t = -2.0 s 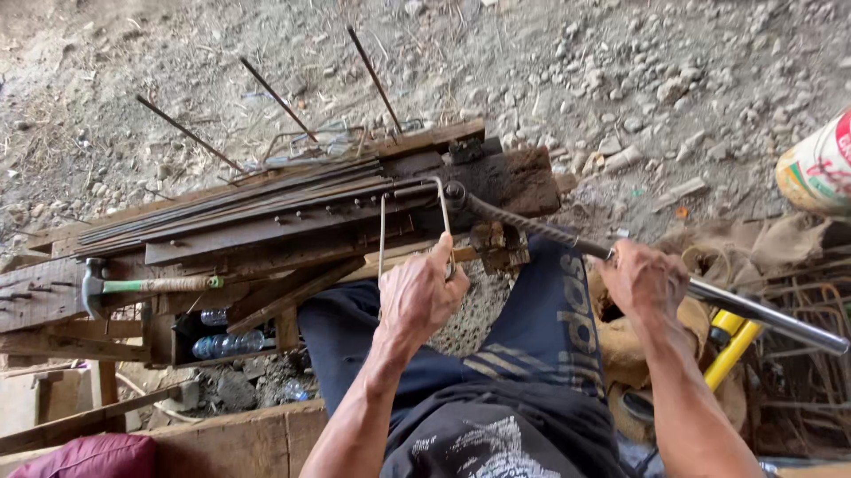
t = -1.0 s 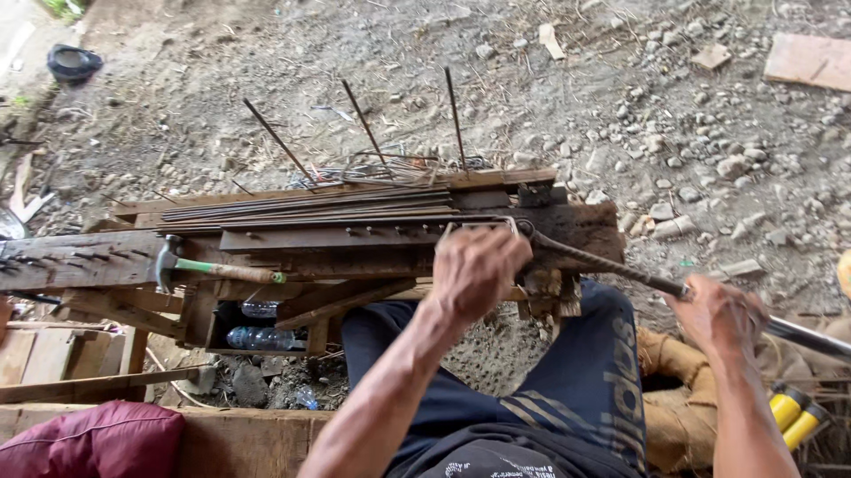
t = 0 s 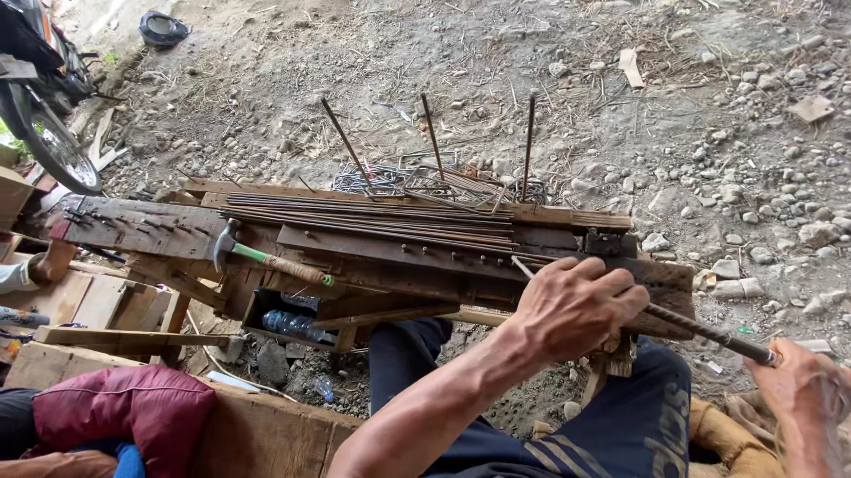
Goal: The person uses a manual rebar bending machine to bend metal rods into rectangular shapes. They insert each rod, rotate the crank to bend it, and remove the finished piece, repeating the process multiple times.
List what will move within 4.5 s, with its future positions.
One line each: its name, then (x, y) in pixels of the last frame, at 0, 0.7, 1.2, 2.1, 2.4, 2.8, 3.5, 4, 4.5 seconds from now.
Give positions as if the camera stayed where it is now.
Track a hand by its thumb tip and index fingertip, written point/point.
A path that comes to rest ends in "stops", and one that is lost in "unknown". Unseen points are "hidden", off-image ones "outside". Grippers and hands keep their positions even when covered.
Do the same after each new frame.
metal bender lever handle: (771, 358) (772, 343) (583, 145) stops
thin steel rod (rectangular stirrup): (545, 281) (607, 280) (533, 354) (515, 374) (509, 379) (506, 379) (500, 376) (506, 375) (492, 336)
left hand: (623, 297)/(628, 296) (625, 286)/(606, 291) (480, 337)/(474, 336) (448, 344)/(442, 350) (439, 342)/(432, 349) (434, 341)/(429, 351) (425, 339)/(424, 347) (423, 341)/(433, 331) (410, 351)/(416, 332)
right hand: (742, 351)/(764, 370) (742, 339)/(763, 353) (634, 346)/(610, 347) (582, 382)/(585, 389) (576, 376)/(576, 381) (572, 378)/(571, 379) (565, 378)/(561, 375) (574, 363)/(567, 363) unknown

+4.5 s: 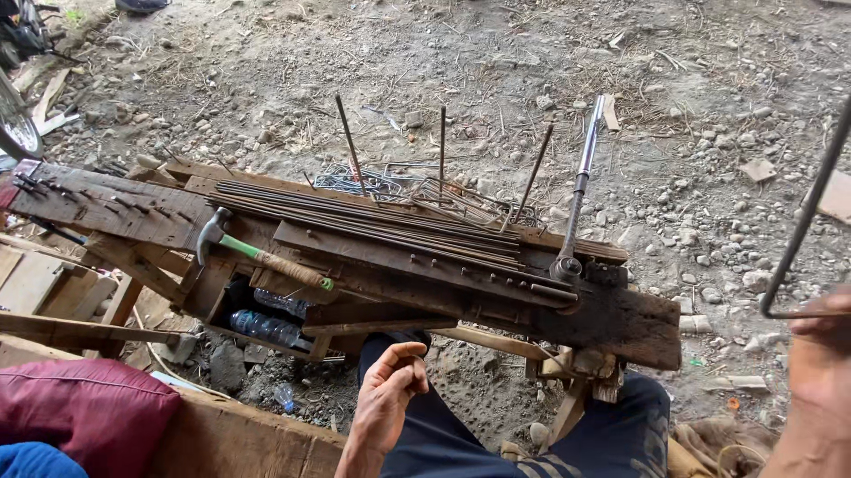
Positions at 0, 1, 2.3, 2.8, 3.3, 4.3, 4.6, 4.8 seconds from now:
thin steel rod (rectangular stirrup): (500, 359) (475, 284) (419, 189) (409, 188) (449, 199) stops
left hand: (417, 368)/(424, 349) (408, 370)/(416, 348) (416, 373)/(418, 364) (417, 373)/(418, 365) (419, 373)/(422, 363) (423, 345)/(430, 339) (428, 296)/(431, 289) (417, 285)/(421, 275)

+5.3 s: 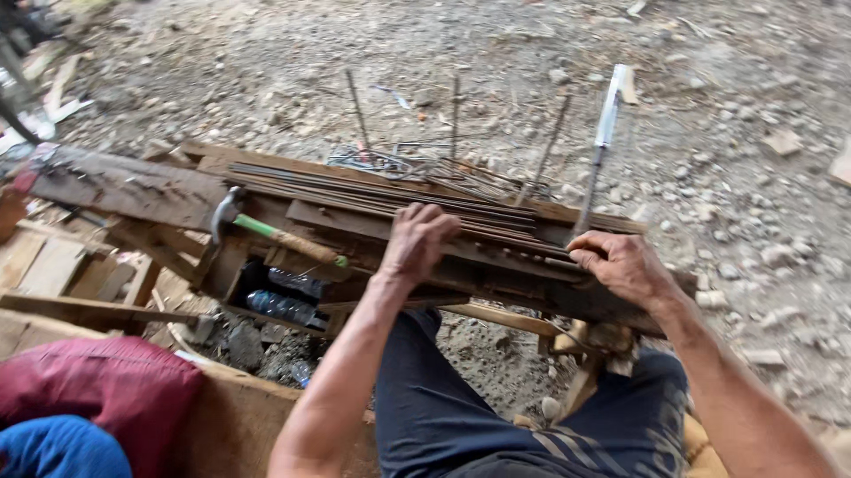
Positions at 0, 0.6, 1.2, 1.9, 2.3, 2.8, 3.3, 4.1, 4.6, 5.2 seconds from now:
metal bender lever handle: (601, 149) (601, 149) (601, 149) (608, 159) (706, 209) (745, 257) (787, 406) (806, 305) (624, 160) (624, 160)
thin steel rod: (406, 220) (407, 220) (399, 221) (407, 220) (409, 219) (402, 224) (391, 221) (392, 223) (410, 229) (649, 193)
left hand: (454, 234)/(457, 232) (456, 241)/(456, 228) (459, 236)/(455, 231) (458, 237)/(456, 232) (456, 239)/(456, 232) (454, 242)/(455, 235) (453, 235)/(452, 229) (450, 240)/(451, 232) (463, 235)/(471, 228) (662, 188)/(654, 167)
right hand: (568, 256)/(563, 252) (605, 268)/(606, 262) (612, 252)/(607, 256) (592, 202)/(583, 199) (706, 210)/(697, 206) (760, 268)/(744, 255) (738, 396)/(767, 422) (676, 298)/(685, 293) (604, 256)/(608, 271) (683, 271)/(681, 261)

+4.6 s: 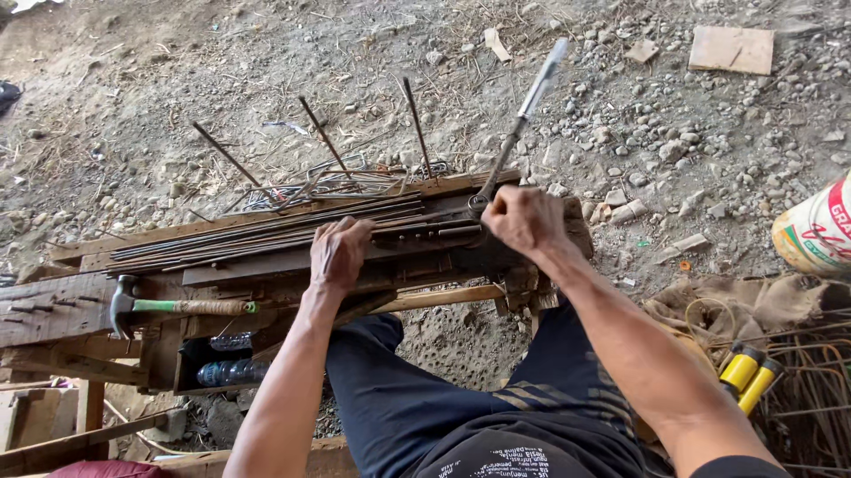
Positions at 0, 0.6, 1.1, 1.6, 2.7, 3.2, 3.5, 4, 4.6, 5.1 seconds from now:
metal bender lever handle: (521, 119) (521, 119) (521, 119) (521, 119) (518, 130) (595, 148) (613, 155) (661, 242) (668, 263) (666, 278)
thin steel rod: (312, 246) (473, 141) (558, 227) (538, 217) (529, 218) (533, 221) (531, 230) (513, 300) (505, 325) (495, 329)
left hand: (370, 233)/(375, 225) (463, 135)/(459, 118) (361, 263)/(353, 245) (376, 256)/(375, 240) (377, 261)/(373, 243) (376, 260)/(373, 244) (375, 260)/(372, 243) (380, 275)/(374, 254) (543, 452)/(545, 438) outside/(514, 475)
right hand: (494, 208)/(502, 219) (536, 198)/(532, 190) (571, 229)/(568, 227) (560, 215)/(556, 221) (520, 148)/(516, 154) (594, 159)/(601, 158) (621, 158)/(609, 150) (627, 247)/(662, 248) (633, 267)/(670, 280) (642, 287)/(658, 292)

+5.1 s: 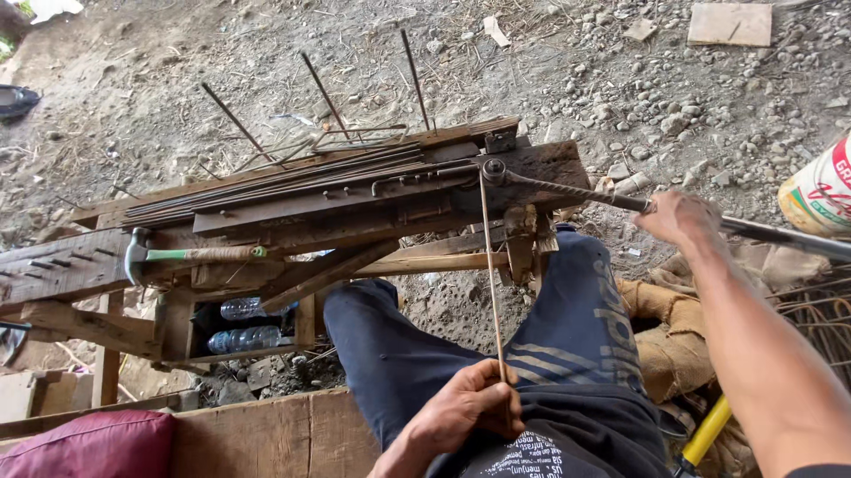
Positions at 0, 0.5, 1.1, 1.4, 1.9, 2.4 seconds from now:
metal bender lever handle: (658, 208) (657, 183) (445, 56) stops
thin steel rod: (488, 246) (493, 240) (463, 86) (416, 21) (494, 160) (508, 164)
left hand: (509, 386)/(510, 382) (518, 366)/(525, 358) (582, 191)/(584, 167) (612, 238)/(602, 233) (405, 233)/(410, 211) (429, 229)/(428, 213)
right hand: (635, 218)/(651, 224) (629, 192)/(654, 201) (545, 98)/(513, 118) (533, 137)/(511, 128) (566, 172)/(552, 166) (558, 167)/(553, 166)

